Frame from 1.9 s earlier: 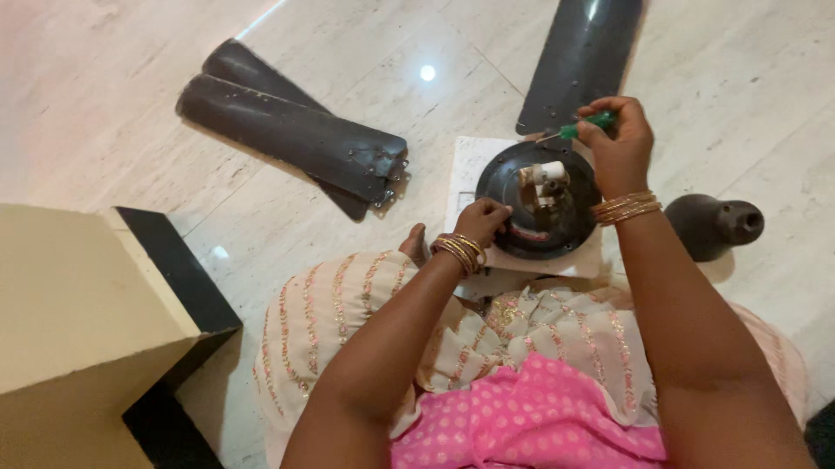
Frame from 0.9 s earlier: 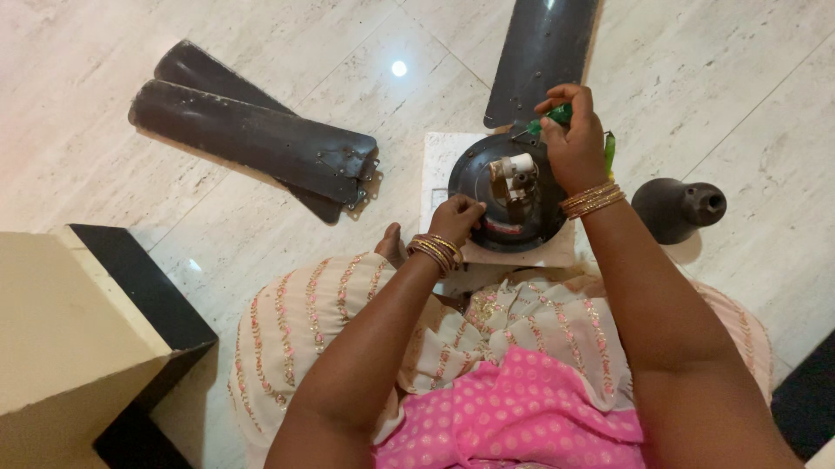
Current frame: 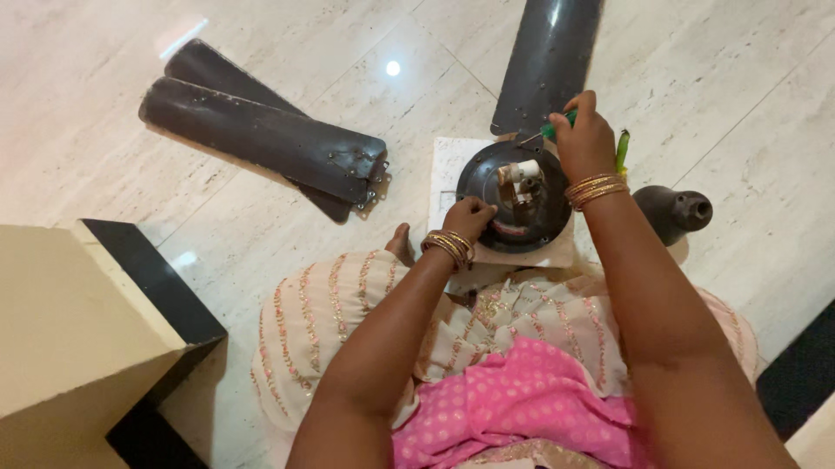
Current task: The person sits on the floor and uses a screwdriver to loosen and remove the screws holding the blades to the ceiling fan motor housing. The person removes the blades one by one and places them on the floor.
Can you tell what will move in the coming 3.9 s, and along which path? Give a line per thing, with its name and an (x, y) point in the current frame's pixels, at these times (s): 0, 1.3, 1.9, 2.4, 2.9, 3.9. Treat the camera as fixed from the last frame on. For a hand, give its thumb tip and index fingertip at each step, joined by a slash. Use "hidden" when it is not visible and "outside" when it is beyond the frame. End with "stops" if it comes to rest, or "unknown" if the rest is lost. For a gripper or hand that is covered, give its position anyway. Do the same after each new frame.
green-handled screwdriver: (552, 129) hidden (523, 126) (517, 130) stops
left hand: (495, 206)/(489, 214) (476, 168)/(475, 171) (513, 149)/(520, 133) (510, 140)/(510, 131) stops
right hand: (551, 114)/(572, 106) (523, 126)/(529, 123) (508, 132)/(527, 115) (503, 128)/(508, 103) (503, 136)/(505, 104) (507, 131)/(513, 110)

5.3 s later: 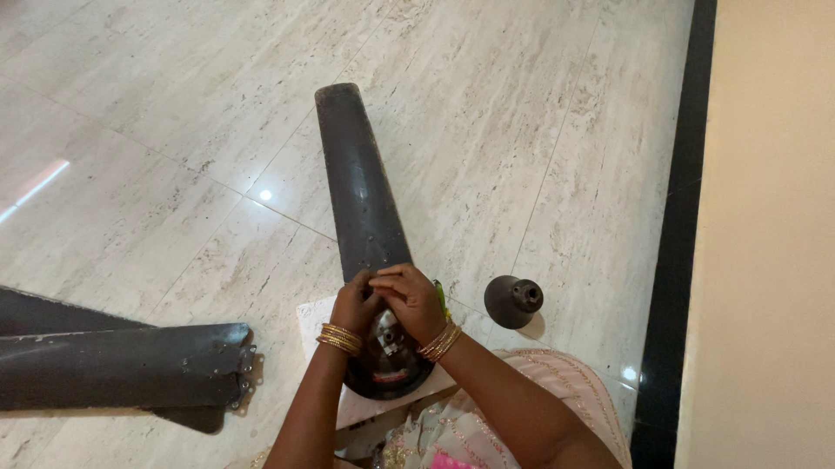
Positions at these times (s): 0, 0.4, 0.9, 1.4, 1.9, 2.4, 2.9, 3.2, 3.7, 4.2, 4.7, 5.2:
right hand: (378, 291)/(375, 278) (376, 290)/(377, 275) (377, 292)/(371, 279) (375, 292)/(375, 281) (376, 290)/(376, 278) (380, 286)/(376, 278) (375, 290)/(384, 261) (378, 286)/(385, 270) (379, 287)/(377, 266) (374, 293)/(374, 269) (379, 288)/(378, 270) (376, 292)/(377, 276)

